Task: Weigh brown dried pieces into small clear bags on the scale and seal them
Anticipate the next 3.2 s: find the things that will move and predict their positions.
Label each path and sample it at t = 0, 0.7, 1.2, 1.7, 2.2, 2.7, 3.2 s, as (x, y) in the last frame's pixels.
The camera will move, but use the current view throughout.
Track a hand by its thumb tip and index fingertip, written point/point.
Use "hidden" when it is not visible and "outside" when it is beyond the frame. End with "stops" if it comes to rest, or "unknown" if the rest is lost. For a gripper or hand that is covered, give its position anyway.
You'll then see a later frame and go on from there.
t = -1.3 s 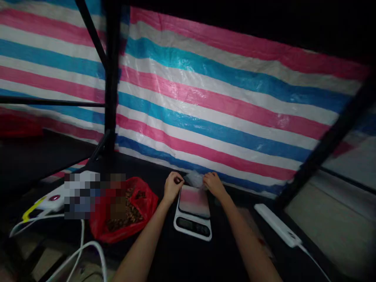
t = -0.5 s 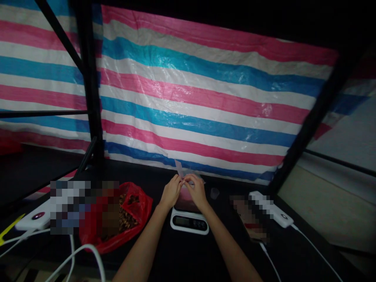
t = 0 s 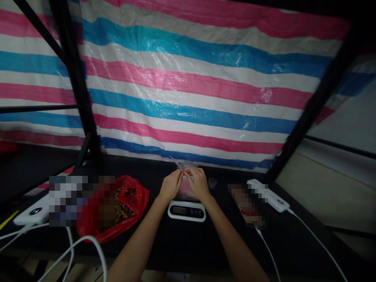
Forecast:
small clear zip bag: (181, 171) (182, 170) (183, 174) (184, 175) (185, 174) (186, 177) (187, 180)
left hand: (182, 175)/(185, 176) (183, 177)/(183, 182) (184, 176)/(183, 182) (184, 177)/(184, 181) (184, 178)/(181, 178) (181, 178)/(182, 171) (191, 185)/(188, 167)
right hand: (187, 173)/(184, 174) (186, 174)/(186, 176) (184, 173)/(184, 175) (185, 175)/(184, 178) (187, 177)/(187, 181) (190, 171)/(189, 170) (188, 174)/(185, 172)

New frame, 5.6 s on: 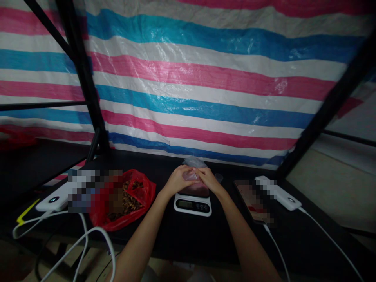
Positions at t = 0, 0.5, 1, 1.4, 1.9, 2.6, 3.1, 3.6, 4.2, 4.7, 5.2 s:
small clear plastic cup: (219, 178) (219, 178) (219, 178) (219, 178) (219, 178) (218, 178) (217, 175) (117, 208) (108, 207) (109, 199) (118, 190)
red plastic bag of brown dried pieces: (123, 200) (123, 200) (123, 200) (123, 200) (123, 200) (123, 200) (123, 200) (123, 200) (126, 198) (129, 193) (127, 194)
left hand: (197, 182)/(196, 170) (198, 183)/(196, 173) (197, 182)/(196, 173) (194, 179)/(196, 171) (194, 182)/(195, 166) (192, 174)/(193, 167) (151, 196)/(155, 189) (102, 218)/(95, 210) (96, 213)/(103, 206) (99, 197)/(105, 194) (109, 185)/(113, 184)

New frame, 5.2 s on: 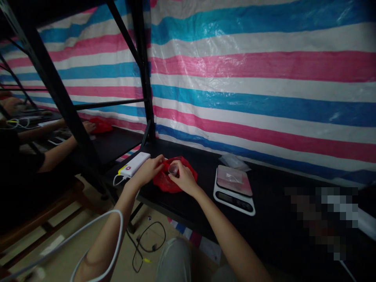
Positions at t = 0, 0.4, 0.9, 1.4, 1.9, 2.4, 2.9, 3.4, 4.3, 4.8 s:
small clear plastic cup: (173, 169) (178, 168) (178, 167) (180, 168) (177, 171) (177, 173) (186, 167) (184, 164) (189, 159) (183, 172)
left hand: (164, 165)/(166, 165) (167, 166)/(167, 167) (168, 166)/(170, 167) (172, 174)/(172, 166) (161, 168)/(166, 171) (151, 164)/(150, 157) (156, 173)/(155, 163) (174, 181)/(178, 174) (187, 172)/(188, 164) (209, 206)/(216, 196)
right hand: (170, 176)/(170, 166) (172, 171)/(174, 165) (171, 171)/(176, 165) (175, 169)/(177, 165) (172, 173)/(174, 169) (173, 177)/(172, 171) (184, 169)/(187, 161) (178, 166)/(182, 162) (185, 161)/(186, 153) (184, 175)/(179, 167)

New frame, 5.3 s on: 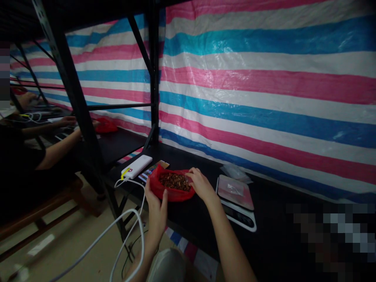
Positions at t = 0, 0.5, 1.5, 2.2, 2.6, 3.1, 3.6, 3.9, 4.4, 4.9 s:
small clear zip bag: (236, 189) (236, 189) (236, 189) (236, 189) (236, 189) (240, 184) (239, 176) stops
small clear plastic cup: (189, 179) (185, 182) (182, 181) (186, 169) (229, 167) (255, 176) (257, 176) (254, 176) (253, 174) (250, 172)
left hand: (165, 189)/(149, 179) (169, 186)/(161, 177) (171, 186)/(161, 175) (173, 193)/(154, 181) (219, 196)/(221, 178) (246, 197)/(247, 177) (244, 178)/(237, 162) (245, 177)/(238, 164) stops
right hand: (191, 183)/(184, 177) (185, 185)/(180, 176) (179, 184)/(177, 174) (183, 172)/(182, 165) (227, 168)/(225, 161) (252, 176)/(251, 170) (254, 177)/(252, 169) (249, 178)/(251, 169) (250, 176)/(254, 166) (256, 176)/(253, 166)

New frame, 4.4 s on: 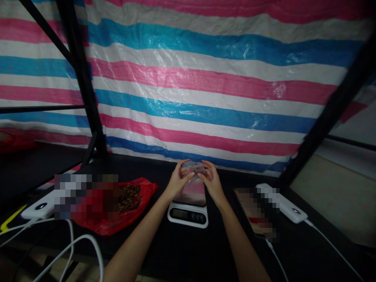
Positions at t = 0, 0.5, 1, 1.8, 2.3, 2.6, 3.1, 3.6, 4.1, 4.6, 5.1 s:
small clear zip bag: (190, 175) (189, 177) (192, 186) (188, 189) (188, 189) (188, 189) (188, 189) (188, 189) (188, 189) (188, 189) (193, 185)
small clear plastic cup: (201, 170) (198, 168) (206, 165) (151, 193) (133, 192) (130, 196) (129, 198) (132, 198) (133, 193) (192, 172) (207, 172)
red plastic bag of brown dried pieces: (116, 205) (116, 205) (116, 205) (117, 206) (123, 206) (122, 208) (123, 208) (121, 209) (121, 207) (112, 205) (112, 205)
left hand: (194, 174)/(189, 161) (194, 174)/(190, 163) (199, 186)/(198, 168) (90, 212)/(78, 201) (109, 191)/(106, 193) (108, 196)/(107, 197) (109, 185)/(111, 186) (110, 183)/(113, 185) (103, 179)/(101, 183) (150, 175)/(148, 167) (201, 196)/(203, 182)
right hand: (198, 173)/(201, 161) (202, 171)/(200, 162) (208, 168)/(210, 160) (152, 199)/(148, 187) (137, 193)/(131, 188) (136, 194)/(129, 190) (134, 201)/(125, 195) (131, 202)/(126, 192) (129, 199)/(127, 187) (190, 178)/(190, 167) (204, 175)/(204, 165)

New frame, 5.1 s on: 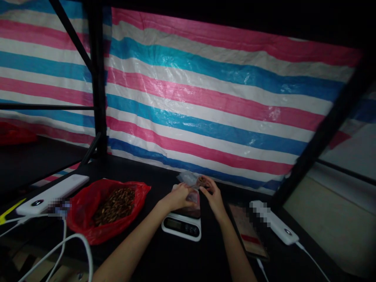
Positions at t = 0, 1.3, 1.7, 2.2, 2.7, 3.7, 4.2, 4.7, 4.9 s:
small clear plastic cup: (204, 183) (201, 183) (200, 182) (205, 179) (205, 180) (129, 203) (126, 204) (127, 203) (130, 202)
red plastic bag of brown dried pieces: (109, 209) (109, 209) (109, 209) (109, 209) (109, 209) (109, 209) (118, 204) stops
left hand: (197, 207)/(200, 193) (194, 188)/(196, 182) (195, 189)/(196, 182) (194, 194)/(196, 182) (189, 187)/(191, 182) (97, 233)/(74, 221) (106, 215)/(97, 206) (97, 216)/(104, 212) (94, 216)/(102, 213)
right hand: (201, 186)/(202, 177) (202, 187)/(204, 177) (204, 186)/(203, 179) (209, 184)/(210, 175) (207, 184)/(209, 179) (130, 209)/(123, 200) (125, 210)/(121, 199) (125, 209)/(121, 198) (125, 207)/(123, 196)

